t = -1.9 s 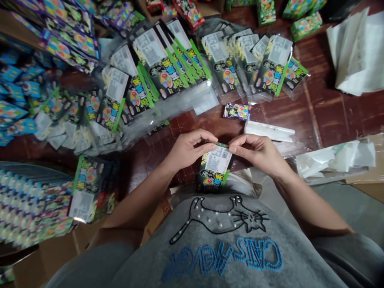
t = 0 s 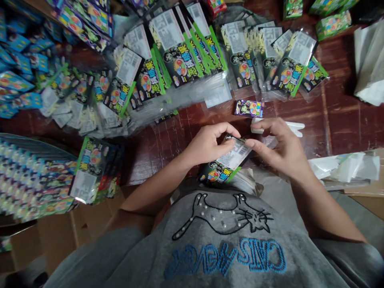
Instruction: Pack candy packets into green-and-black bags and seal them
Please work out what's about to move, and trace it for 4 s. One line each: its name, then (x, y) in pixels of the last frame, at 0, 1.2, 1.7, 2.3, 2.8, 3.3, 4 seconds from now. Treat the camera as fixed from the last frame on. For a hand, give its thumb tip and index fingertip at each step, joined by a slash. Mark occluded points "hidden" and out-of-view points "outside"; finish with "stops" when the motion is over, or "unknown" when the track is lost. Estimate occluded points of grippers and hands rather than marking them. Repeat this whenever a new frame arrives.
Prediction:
green-and-black candy bag: (226, 162) (202, 150) (199, 144) (213, 163) (205, 165) (203, 168) (201, 175)
folded white backing paper strip: (282, 128) (276, 127) (267, 127) (279, 132) (279, 132) (279, 132) hidden
left hand: (232, 142)/(238, 139) (194, 126)/(184, 124) (209, 169)/(229, 159) (207, 142)/(194, 130) (194, 141)/(194, 141) (199, 142)/(196, 142) (198, 150)/(197, 149)
right hand: (244, 145)/(249, 135) (274, 128)/(278, 111) (279, 133)/(282, 126) (226, 143)/(240, 115) (218, 147)/(235, 107) (209, 143)/(220, 109) (204, 151)/(215, 148)

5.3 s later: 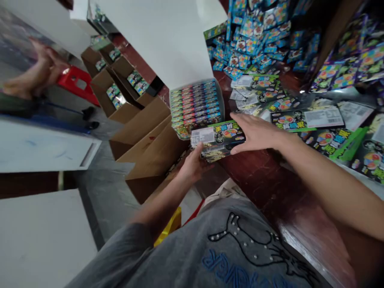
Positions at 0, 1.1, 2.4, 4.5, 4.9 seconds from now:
stack of filled candy bags: (217, 148) (240, 153) (164, 74) hidden hidden
filled green-and-black display box: (196, 108) (196, 108) (196, 108) (206, 120) (201, 116)
right hand: (233, 154)/(230, 118) (279, 156)/(271, 120) (188, 94)/(184, 59) (202, 67)/(203, 74) (229, 131)/(213, 125)

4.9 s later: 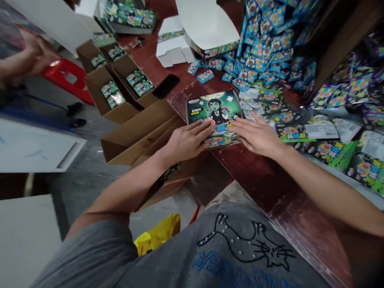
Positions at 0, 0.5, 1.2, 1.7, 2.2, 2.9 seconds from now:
filled green-and-black display box: (215, 120) (220, 119) (225, 119) (224, 118) (230, 115) (231, 113)
left hand: (212, 145)/(218, 128) (219, 147)/(221, 130) (226, 144)/(225, 128) (223, 145)/(225, 131) (233, 142)/(232, 128) (223, 146)/(224, 130)
right hand: (242, 136)/(227, 129) (249, 133)/(231, 131) (257, 127)/(236, 128) (256, 131)/(236, 131) (259, 129)/(241, 127) (260, 129)/(241, 127)

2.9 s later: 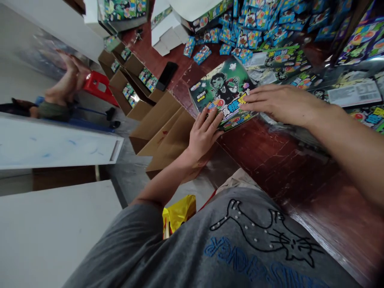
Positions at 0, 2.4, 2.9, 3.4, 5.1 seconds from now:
filled green-and-black display box: (224, 95) hidden hidden (223, 101) (148, 139)

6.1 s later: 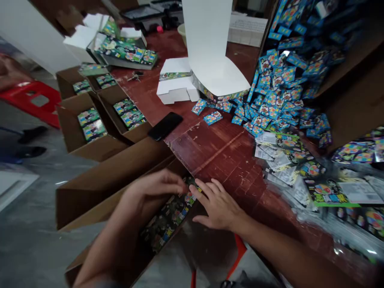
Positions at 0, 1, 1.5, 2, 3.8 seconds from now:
empty display box with white lid: (221, 80) (202, 149) (264, 146) stops
handful of blue candy packets: (219, 112) (219, 112) (229, 108) (232, 124) (310, 187)
left hand: (187, 189)/(187, 189) (198, 191)/(204, 172) (248, 82)/(244, 88) (254, 114)/(245, 117) (383, 241)/(370, 215)
right hand: (193, 221)/(190, 187) (279, 197)/(275, 177) (268, 206)/(265, 190) (272, 204)/(266, 189) unknown

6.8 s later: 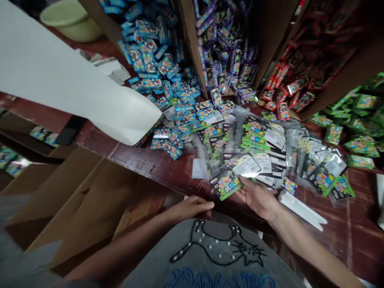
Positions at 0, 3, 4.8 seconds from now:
large fan of empty green-and-black bags: (249, 168) (246, 152) (247, 134)
small pile of empty green-and-black bags: (315, 160) (313, 164) (294, 151)
loose bunch of empty green-and-black bags: (261, 134) (231, 120) (218, 122)
left hand: (220, 202)/(212, 216) (228, 115)/(220, 101) (254, 173)/(261, 151)
right hand: (237, 181)/(237, 181) (334, 173)/(352, 177) (294, 141)/(306, 143)

